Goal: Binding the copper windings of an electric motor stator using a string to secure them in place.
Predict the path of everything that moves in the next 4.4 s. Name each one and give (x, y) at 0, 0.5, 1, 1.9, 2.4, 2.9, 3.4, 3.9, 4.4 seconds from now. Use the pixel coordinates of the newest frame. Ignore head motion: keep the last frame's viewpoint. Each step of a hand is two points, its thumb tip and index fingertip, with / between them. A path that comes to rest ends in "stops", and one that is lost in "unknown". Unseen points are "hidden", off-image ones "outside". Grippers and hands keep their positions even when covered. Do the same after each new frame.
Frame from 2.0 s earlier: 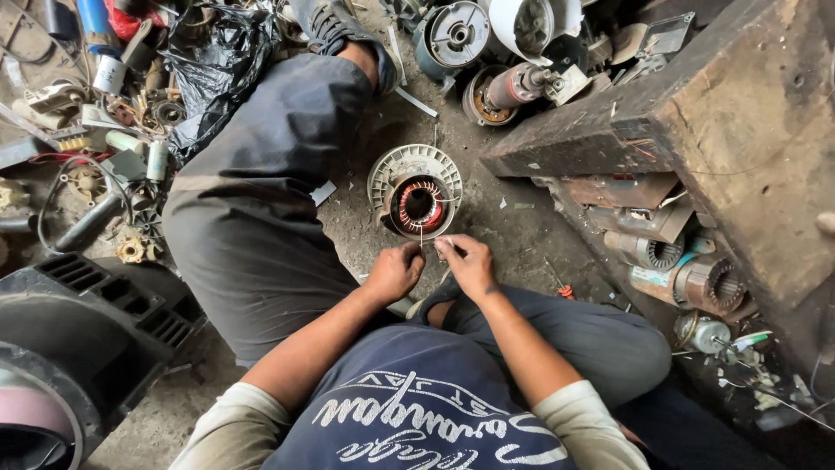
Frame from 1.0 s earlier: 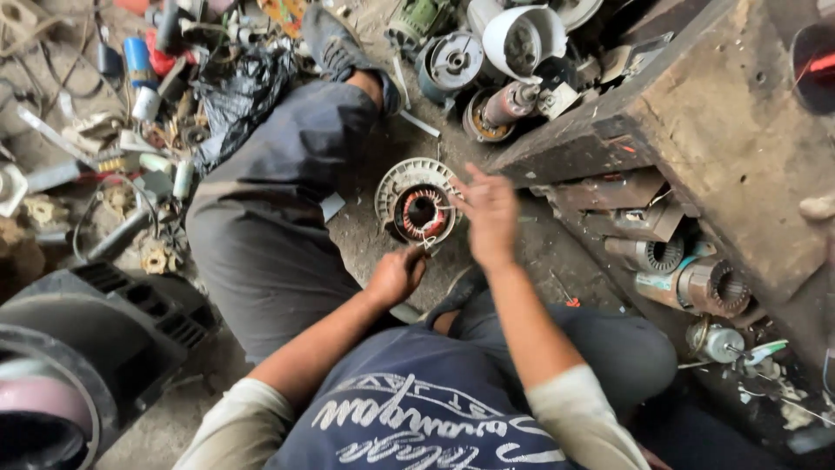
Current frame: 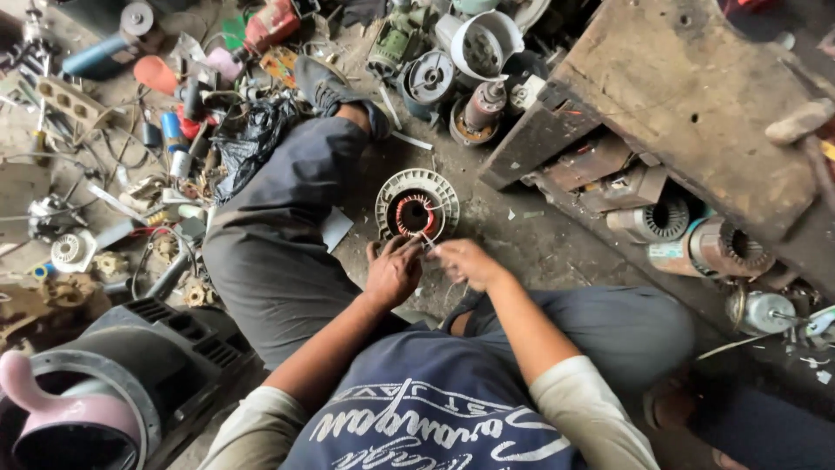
white binding string: (428, 243) (443, 210) (446, 226) (414, 250) (413, 250) (411, 259) (431, 261) (423, 253) (413, 244)
left hand: (415, 266)/(421, 249) (420, 238)/(417, 218) (424, 235)/(416, 228) (410, 244)/(419, 250) (412, 248)/(409, 255) (411, 249)/(411, 262) (403, 250)/(409, 251) stops
right hand: (439, 246)/(434, 251) (470, 194)/(460, 204) (466, 206)/(456, 222) (434, 276)/(424, 286) (421, 272)/(424, 281) (420, 281)/(412, 274) (457, 240)/(450, 241) (432, 246)/(429, 243) (420, 217)/(419, 208)

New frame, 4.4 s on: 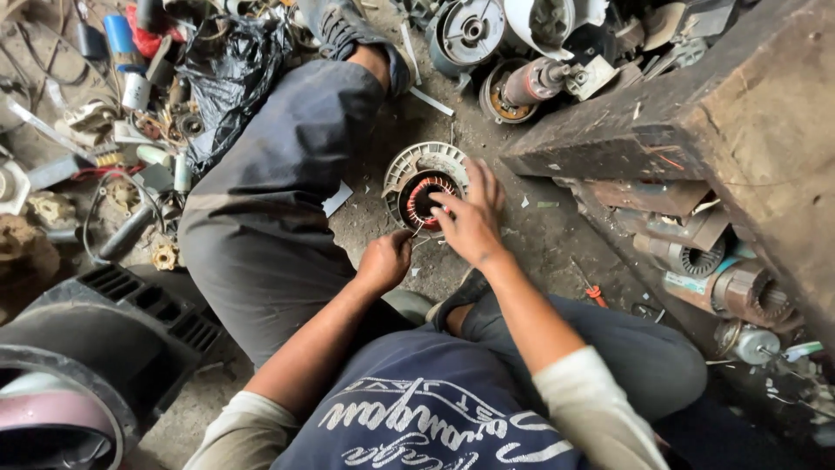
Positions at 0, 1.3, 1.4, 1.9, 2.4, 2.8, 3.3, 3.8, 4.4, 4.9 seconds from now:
white binding string: (421, 235) (533, 290) (508, 271) (466, 221) (490, 203) (443, 246) (409, 275) (410, 275) (413, 272) (414, 264)
small wooden mallet: outside outside outside outside outside outside outside (630, 231) (438, 226) (440, 194)
left hand: (407, 244)/(412, 239) (414, 258)/(417, 249) (414, 259)/(419, 248) (420, 251)/(420, 234) (430, 247)/(421, 220) (426, 227)/(427, 223) (398, 226)/(404, 233) (412, 225)/(414, 234) (417, 229)/(420, 233) (417, 231)/(422, 234)
right hand: (435, 207)/(434, 197) (616, 289)/(617, 270) (506, 241)/(500, 228) (503, 155)/(488, 167) (534, 147)/(522, 164) (462, 284)/(459, 290) outside (662, 294)/(668, 279) (484, 253)/(460, 231) (494, 213)/(472, 202)

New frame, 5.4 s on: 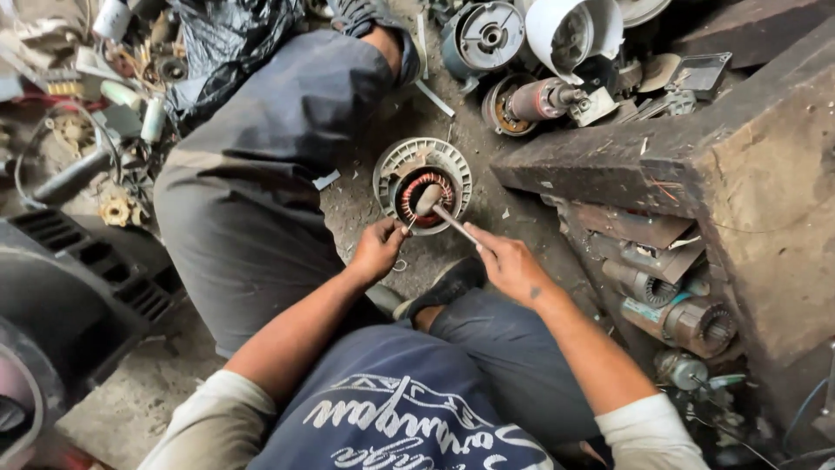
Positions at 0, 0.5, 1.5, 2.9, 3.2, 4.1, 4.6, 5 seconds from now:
white binding string: (399, 261) (401, 261) (401, 258) (414, 247) (508, 325) (484, 306) (439, 270) (438, 285)
small wooden mallet: (444, 214) (444, 207) (448, 204) (816, 411) stops
left hand: (403, 230)/(408, 235) (401, 231)/(406, 237) (401, 230)/(405, 235) (396, 227)/(400, 229) (398, 231)/(396, 232) (425, 243)/(422, 231) (422, 235)/(418, 246) (429, 248)/(418, 264)
right hand: (482, 248)/(465, 225) (479, 249)/(464, 228) (473, 250)/(460, 226) (465, 233)/(436, 237) (645, 336)/(636, 320) (540, 312)/(518, 303) (466, 289)/(450, 299) (429, 285)/(431, 271)

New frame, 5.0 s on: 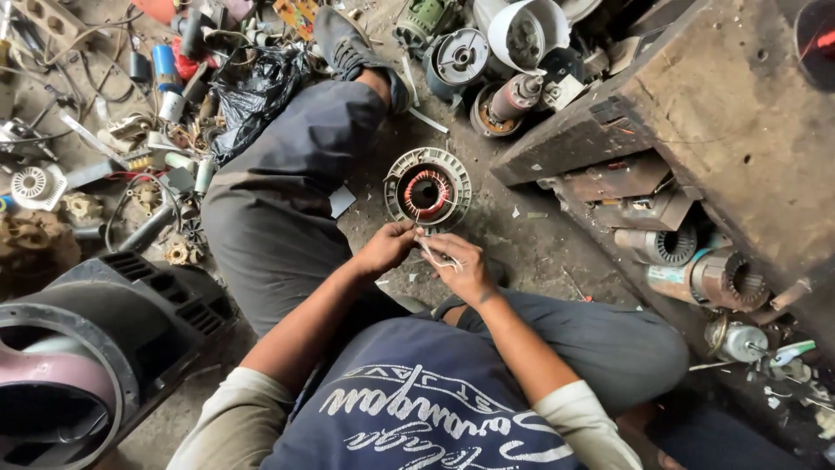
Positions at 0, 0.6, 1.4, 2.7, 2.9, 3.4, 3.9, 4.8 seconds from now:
white binding string: (436, 256) (451, 234) (436, 225) (436, 195) (461, 211) (475, 225) (436, 198) (472, 196)
left hand: (424, 226)/(417, 242) (409, 230)/(408, 222) (406, 238)/(412, 226) (412, 233)/(419, 227) (412, 231)/(418, 225) (406, 232)/(410, 228) (400, 232)/(410, 200) (428, 224)/(427, 200)
right hand: (425, 254)/(423, 238) (465, 233)/(461, 234) (445, 227)/(441, 223) (473, 150)/(474, 134) (498, 204)/(493, 197) (516, 236)/(513, 230) (442, 209)/(442, 222) (503, 177)/(497, 191)

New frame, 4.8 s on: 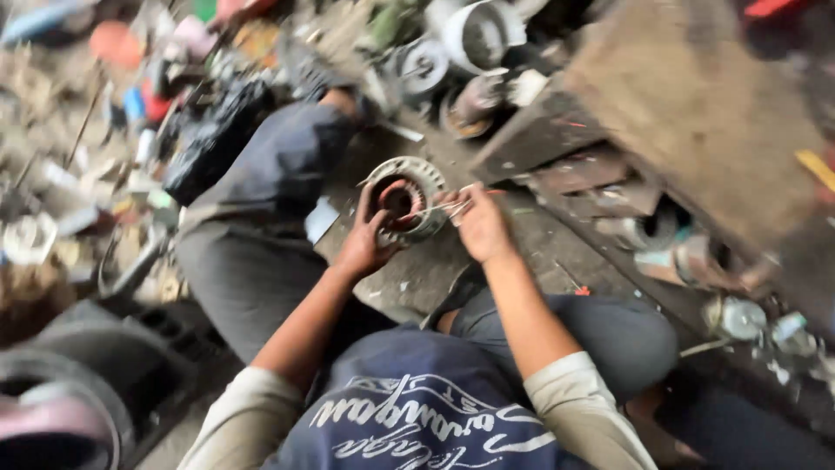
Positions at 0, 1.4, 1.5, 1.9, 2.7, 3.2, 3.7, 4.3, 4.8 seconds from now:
white binding string: (437, 208) (480, 257) (509, 280) (405, 229) (418, 262) (424, 258) (419, 244) (411, 239) (406, 227)
left hand: (400, 238)/(395, 215) (391, 233)/(391, 238) (398, 230)/(397, 235) (403, 234)/(401, 238) (394, 251)/(393, 250) (391, 252)/(399, 244) stops

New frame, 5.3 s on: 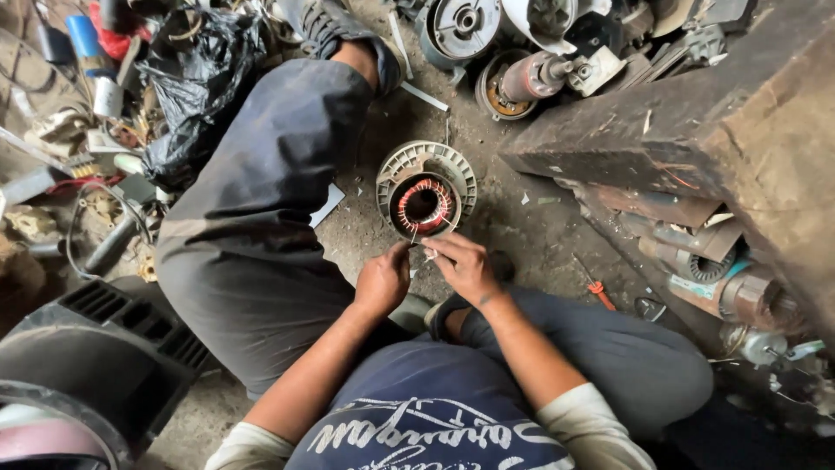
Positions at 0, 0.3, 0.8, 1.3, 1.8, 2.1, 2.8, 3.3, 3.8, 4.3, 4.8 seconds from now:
white binding string: (425, 247) (442, 256) (446, 241) (424, 241) (413, 231) (422, 216) (494, 267) (469, 252) (452, 231) (445, 229) (433, 273)
motor stator with copper windings: (423, 205) (423, 205) (423, 205) (423, 205) (423, 205) (423, 205) (423, 205) (423, 205) (421, 192) (416, 183) (412, 194)
left hand: (405, 257)/(412, 249) (404, 258)/(411, 249) (403, 256)/(410, 249) (404, 256)/(412, 248) (402, 253)/(408, 245) (404, 249)/(407, 239) (413, 256)/(416, 251) (421, 246)/(425, 234) (425, 241)/(421, 227) (404, 204)/(407, 205) (414, 236)/(420, 231)
right hand: (430, 253)/(421, 243) (450, 248)/(445, 245) (461, 233)/(455, 231) (437, 254)/(427, 238) (418, 200)/(421, 192) (454, 172)/(457, 177) (576, 254)/(557, 265) (493, 227)/(487, 258) (478, 241)/(469, 253) (471, 238)/(458, 263) (447, 324)/(444, 320)

